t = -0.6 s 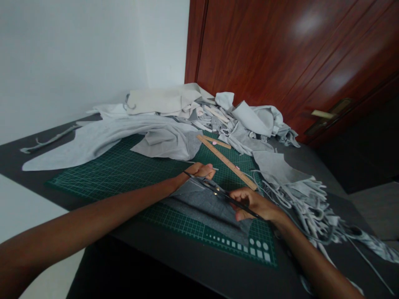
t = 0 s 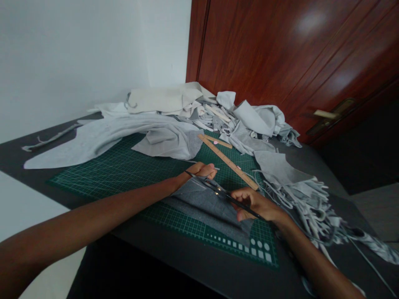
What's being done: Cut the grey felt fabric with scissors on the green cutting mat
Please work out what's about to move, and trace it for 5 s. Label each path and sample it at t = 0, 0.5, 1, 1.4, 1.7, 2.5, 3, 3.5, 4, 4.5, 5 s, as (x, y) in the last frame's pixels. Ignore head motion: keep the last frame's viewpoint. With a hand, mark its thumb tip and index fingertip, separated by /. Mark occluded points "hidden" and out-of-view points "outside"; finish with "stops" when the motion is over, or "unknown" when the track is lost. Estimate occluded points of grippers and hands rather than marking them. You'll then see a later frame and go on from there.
black scissors: (224, 194) (224, 195) (224, 194) (223, 194) (222, 195) (222, 195) (224, 195) (235, 174) (234, 174) stops
dark grey felt piece: (208, 206) (208, 206) (208, 206) (207, 206) (206, 207) (205, 205) (205, 205) (209, 207) (208, 203) (197, 199) (200, 199)
thin dark grey felt strip: hidden hidden hidden hidden hidden (215, 171) (210, 155) (203, 147) stops
left hand: (217, 163)/(204, 180) (218, 164)/(204, 180) (218, 164)/(204, 181) (218, 165)/(204, 181) (221, 170)/(207, 186) (210, 152)/(203, 167) (195, 143)/(202, 136) (215, 195)/(214, 201) (213, 184)/(200, 184) (200, 160)/(202, 161) (200, 180)/(207, 174)
right hand: (238, 222)/(242, 211) (237, 222)/(241, 211) (235, 222)/(242, 211) (234, 223)/(242, 210) (232, 224)/(242, 212) (233, 225)/(240, 212) (233, 223)/(239, 212) (238, 196)/(242, 196) stops

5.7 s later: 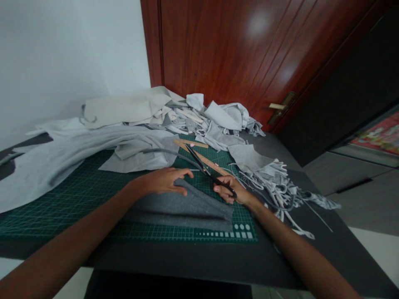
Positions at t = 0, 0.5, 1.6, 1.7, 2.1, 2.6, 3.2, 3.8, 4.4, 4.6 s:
black scissors: (208, 173) (211, 170) (213, 172) (214, 174) (226, 175) stops
dark grey felt piece: (182, 206) (182, 202) (184, 201) (183, 203) (182, 204) (183, 204) (185, 204) (185, 203) (191, 205) (191, 202)
left hand: (188, 191)/(192, 180) (189, 183)/(189, 184) (191, 179)/(183, 184) (190, 181)/(180, 187) (191, 184)/(182, 189) (191, 184)/(186, 188) (189, 184)/(190, 184) (190, 178)/(191, 176) (195, 197)/(201, 199) (195, 189)/(203, 188)
right hand: (213, 189)/(220, 191) (213, 188)/(222, 190) (221, 186)/(224, 184) (228, 186)/(226, 184) (241, 187)/(238, 182) (243, 189)/(237, 182) (234, 180)/(232, 179) (216, 196)/(207, 191) (218, 187)/(213, 181) (220, 185)/(215, 181)

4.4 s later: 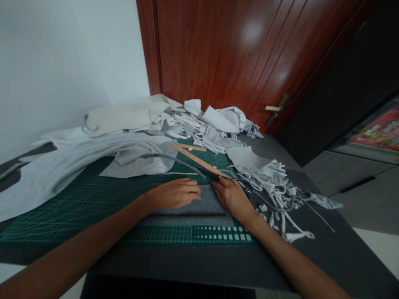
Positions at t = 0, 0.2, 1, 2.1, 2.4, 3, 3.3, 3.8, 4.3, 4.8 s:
black scissors: (221, 177) (221, 177) (221, 177) (221, 177) (223, 179) (224, 181) (224, 181) (231, 180) (245, 184) (238, 195)
dark grey felt piece: (190, 208) (190, 205) (189, 202) (183, 206) (175, 207) (168, 207) (169, 208) (172, 206) (175, 207) (176, 205)
left hand: (193, 200)/(200, 202) (193, 192)/(202, 191) (186, 184)/(198, 185) (211, 184)/(200, 193) (201, 183)/(192, 193) (199, 187)/(196, 192) (200, 187)/(198, 191) (198, 182)/(197, 188) (202, 187)/(200, 191) (203, 186)/(201, 190)
right hand: (217, 190)/(212, 184) (218, 188)/(214, 184) (228, 186)/(228, 188) (226, 178)/(224, 183) (238, 181)/(235, 180) (238, 194)/(233, 186) (240, 195)/(233, 187) (249, 195)/(242, 190) (257, 202)/(252, 188) (263, 213)/(255, 208)

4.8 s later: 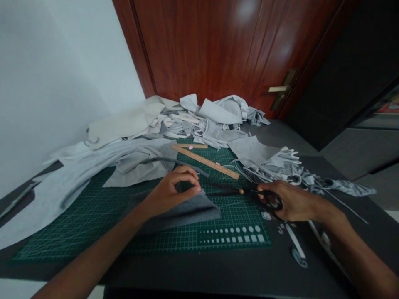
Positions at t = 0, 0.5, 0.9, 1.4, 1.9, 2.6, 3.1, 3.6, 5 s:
dark grey felt piece: (175, 213) (180, 208) (188, 212) (181, 216) (179, 217) (178, 216) (177, 214) (176, 212) (176, 211)
left hand: (201, 189)/(200, 193) (213, 177)/(211, 179) (220, 182)/(218, 184) (219, 184)/(219, 186) (218, 184)/(218, 186) (216, 184)/(218, 187) (217, 188)/(215, 173) (196, 192)/(207, 178) (205, 180)/(208, 185)
right hand: (274, 210)/(265, 206) (276, 204)/(265, 195) (270, 206)/(261, 194) (265, 208)/(260, 198) (265, 209)/(264, 203) (261, 211)/(263, 205) (260, 208)/(264, 204) (258, 206)/(260, 201) (261, 203)/(258, 200)

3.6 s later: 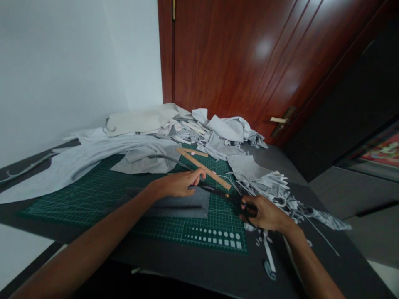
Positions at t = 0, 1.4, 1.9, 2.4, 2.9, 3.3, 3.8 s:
left hand: (191, 191)/(203, 181) (201, 182)/(202, 187) (204, 187)/(205, 189) (203, 189)/(203, 190) (205, 189)/(203, 191) (206, 191)/(204, 193) (209, 201)/(208, 198)

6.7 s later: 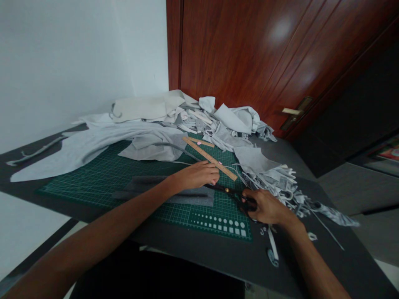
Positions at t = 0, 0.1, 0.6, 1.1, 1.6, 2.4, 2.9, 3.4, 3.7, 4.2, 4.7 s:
left hand: (215, 184)/(213, 185) (214, 185)/(213, 184) (206, 176)/(211, 180) (202, 176)/(207, 179) (207, 176)/(207, 177) (212, 180)/(210, 182) (211, 178)/(208, 182) stops

